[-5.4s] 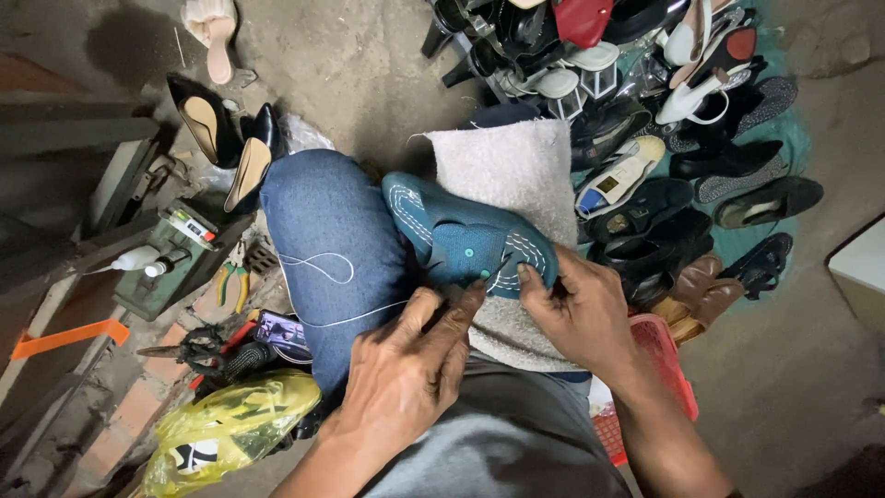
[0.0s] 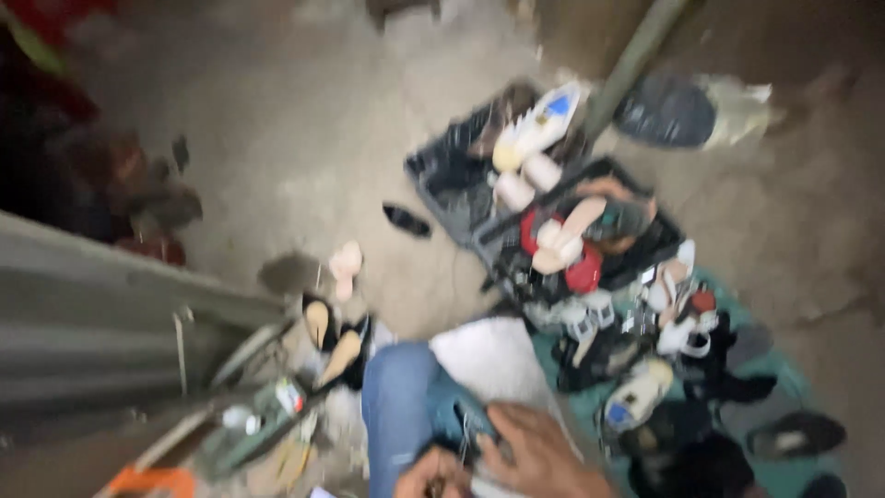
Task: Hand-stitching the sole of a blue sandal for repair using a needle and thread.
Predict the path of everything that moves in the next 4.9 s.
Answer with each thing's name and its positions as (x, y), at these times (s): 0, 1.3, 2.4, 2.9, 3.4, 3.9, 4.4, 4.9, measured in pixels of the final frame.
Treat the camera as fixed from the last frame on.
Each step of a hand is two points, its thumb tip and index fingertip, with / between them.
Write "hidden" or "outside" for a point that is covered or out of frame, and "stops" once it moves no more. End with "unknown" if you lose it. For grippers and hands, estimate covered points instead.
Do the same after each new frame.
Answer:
blue sandal: (462, 421) (467, 389) (465, 392) (466, 392) (465, 394) (469, 395) stops
stitching awl needle: hidden (480, 420) (463, 449) (466, 447) (430, 445) (465, 434) (447, 479) (100, 496)
white thread: hidden (409, 434) (461, 407) (453, 409) (458, 409) (466, 408) (461, 433) (345, 458)
left hand: (456, 479)/(459, 480) (473, 457)/(471, 424) (441, 437)/(442, 425) (451, 435)/(450, 410) (451, 435)/(450, 437) (454, 418)/(462, 418) outside outside
right hand: (487, 443)/(488, 422) (497, 431)/(517, 427) (497, 435)/(515, 429) (499, 434)/(518, 432) (495, 435)/(522, 440) (500, 433)/(523, 438) (508, 436)/(524, 432) (518, 440)/(540, 438)

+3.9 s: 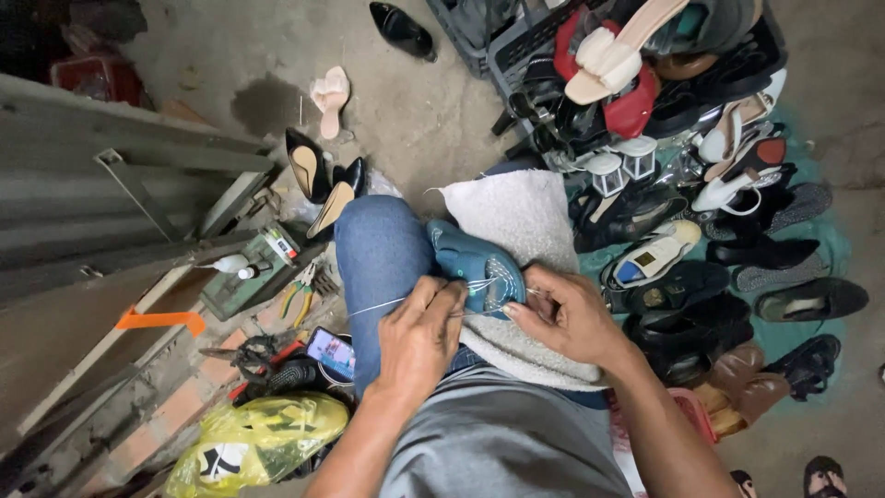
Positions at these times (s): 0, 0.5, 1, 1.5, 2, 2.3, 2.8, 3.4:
blue sandal: (476, 267) (477, 267) (482, 268) (486, 260) (479, 255) (480, 257) (500, 269) (506, 279)
stitching awl needle: (470, 311) (448, 359) (86, 356) (478, 342) (500, 335) (503, 336) (482, 334) (539, 293)
white thread: (473, 285) (466, 312) (338, 324) (376, 304) (574, 253) (545, 292) (383, 300) (420, 285)
left hand: (458, 294)/(466, 294) (424, 394)/(413, 397) (110, 359)/(105, 369) (456, 340)/(479, 309) (478, 338)/(508, 287) (476, 341)/(509, 293) (471, 334)/(496, 287) (502, 343)/(529, 300)
right hand: (511, 310)/(535, 315) (518, 311)/(538, 308) (529, 316)/(556, 315) (538, 311)/(543, 295) (680, 257)/(667, 271) (533, 324)/(533, 277) (555, 317)/(555, 309) (562, 305)/(559, 321)

